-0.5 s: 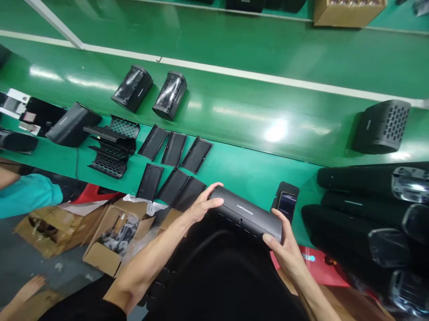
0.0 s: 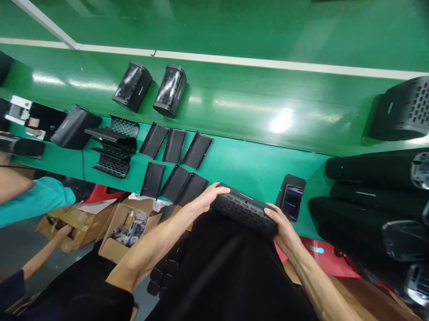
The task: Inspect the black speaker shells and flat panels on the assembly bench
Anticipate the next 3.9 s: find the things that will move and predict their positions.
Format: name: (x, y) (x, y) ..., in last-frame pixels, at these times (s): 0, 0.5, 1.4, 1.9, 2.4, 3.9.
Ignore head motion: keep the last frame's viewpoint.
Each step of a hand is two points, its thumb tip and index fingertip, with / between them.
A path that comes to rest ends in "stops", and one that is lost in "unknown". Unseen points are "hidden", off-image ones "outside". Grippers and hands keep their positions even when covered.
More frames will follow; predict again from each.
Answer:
black speaker shell: (245, 210) (250, 200) (253, 218) (249, 213) (247, 211) (248, 209)
black perforated grille panel: (243, 215) (252, 201) (250, 235) (247, 221) (247, 213) (248, 210)
left hand: (229, 189)/(226, 187) (231, 180)/(228, 179) (228, 218)/(226, 189) (228, 191)/(228, 191) (231, 186)/(228, 192) (231, 189)/(229, 186)
right hand: (265, 208)/(266, 204) (267, 203)/(260, 202) (273, 232)/(277, 208) (270, 212)/(267, 201) (269, 208)/(265, 205) (268, 205)/(265, 204)

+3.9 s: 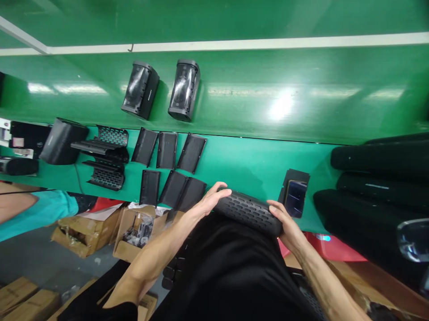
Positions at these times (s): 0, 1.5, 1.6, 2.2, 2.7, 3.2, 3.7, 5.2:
black speaker shell: (249, 212) (314, 89) stops
black perforated grille panel: (249, 214) (322, 84) stops
black speaker shell: (184, 90) (232, 136) (246, 163) (240, 202) (253, 187) (259, 169) stops
black perforated grille panel: (192, 152) (192, 152) (192, 152) (192, 152) (192, 152) (188, 157) (230, 178) (240, 211)
left hand: (230, 192)/(228, 188) (226, 167)/(220, 138) (233, 187)/(228, 155) (216, 199)/(216, 186) (206, 180)/(202, 171) (140, 184)/(150, 178) (218, 174)/(213, 180) (213, 211)/(214, 199)
right hand: (269, 206)/(267, 203) (282, 142)/(272, 140) (272, 154)/(265, 150) (264, 192)/(264, 177) (270, 185)/(270, 183) (267, 187)/(275, 180) (245, 187)/(247, 191) (264, 213)/(259, 210)

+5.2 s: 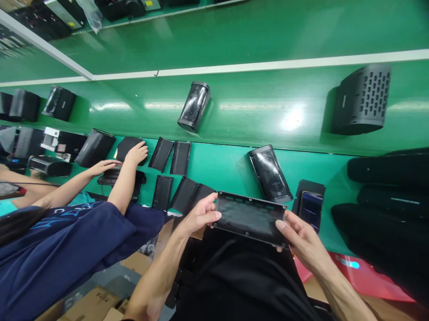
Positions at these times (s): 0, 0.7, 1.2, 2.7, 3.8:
right hand: (275, 221)/(270, 219) (271, 213)/(270, 222) stops

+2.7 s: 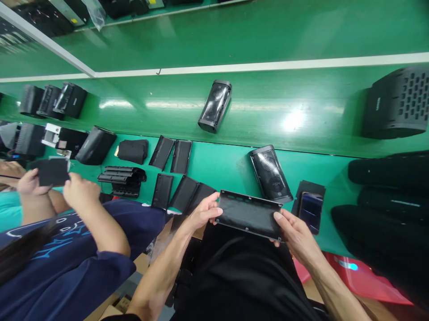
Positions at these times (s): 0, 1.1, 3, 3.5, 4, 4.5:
black speaker shell: (271, 174) (271, 174) (261, 180) (267, 187) (278, 199) (268, 203)
black perforated grille panel: (249, 216) (249, 213) (211, 210) (215, 210) (228, 200) (244, 208)
left hand: (224, 210)/(228, 201) (229, 210)/(227, 202) (186, 203)/(228, 192) (195, 202)/(228, 195) (214, 199)/(238, 182) (244, 205)/(265, 185)
right hand: (272, 213)/(270, 220) (274, 214)/(270, 221) (263, 182)/(272, 171) unknown

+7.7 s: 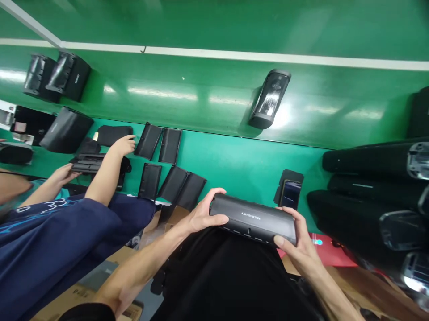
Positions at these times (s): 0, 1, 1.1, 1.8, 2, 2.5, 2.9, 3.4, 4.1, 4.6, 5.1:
black speaker shell: (253, 220) (247, 210) (247, 209) (254, 90) (264, 87) stops
black perforated grille panel: (250, 237) (246, 211) (247, 211) (257, 86) (268, 83) stops
black perforated grille panel: (191, 191) (191, 191) (191, 191) (191, 191) (191, 191) (196, 189) (235, 195) (243, 191) stops
left hand: (229, 218)/(226, 192) (231, 191)/(228, 189) (231, 191)/(228, 187) (173, 170)/(177, 172) (171, 206)/(173, 209) (181, 186)/(181, 183) (223, 178)/(225, 178) (224, 180)/(225, 182) (222, 185)/(226, 181) (220, 190)/(225, 180) (219, 192)/(224, 179)
right hand: (275, 232)/(282, 207) (266, 201)/(267, 201) (266, 202)/(267, 201) (254, 94)/(248, 102) (230, 138)/(235, 140) (210, 179)/(210, 178) (229, 171)/(230, 166) (263, 191)/(261, 193) (264, 191)/(262, 192) (263, 193)/(261, 192) (264, 194)/(263, 193)

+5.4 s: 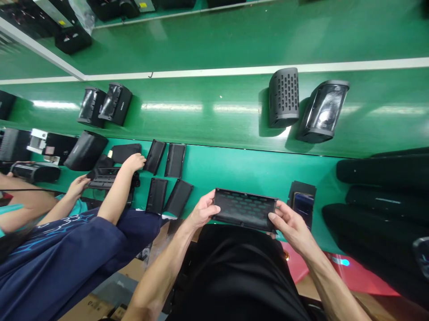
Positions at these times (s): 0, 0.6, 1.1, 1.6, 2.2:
left hand: (222, 209)/(227, 194) (225, 202)/(228, 196) (223, 197)/(227, 195) stops
right hand: (268, 213)/(267, 210) (263, 207)/(263, 208) (265, 203)/(264, 207) (270, 203)/(265, 205) (270, 199)/(266, 205)

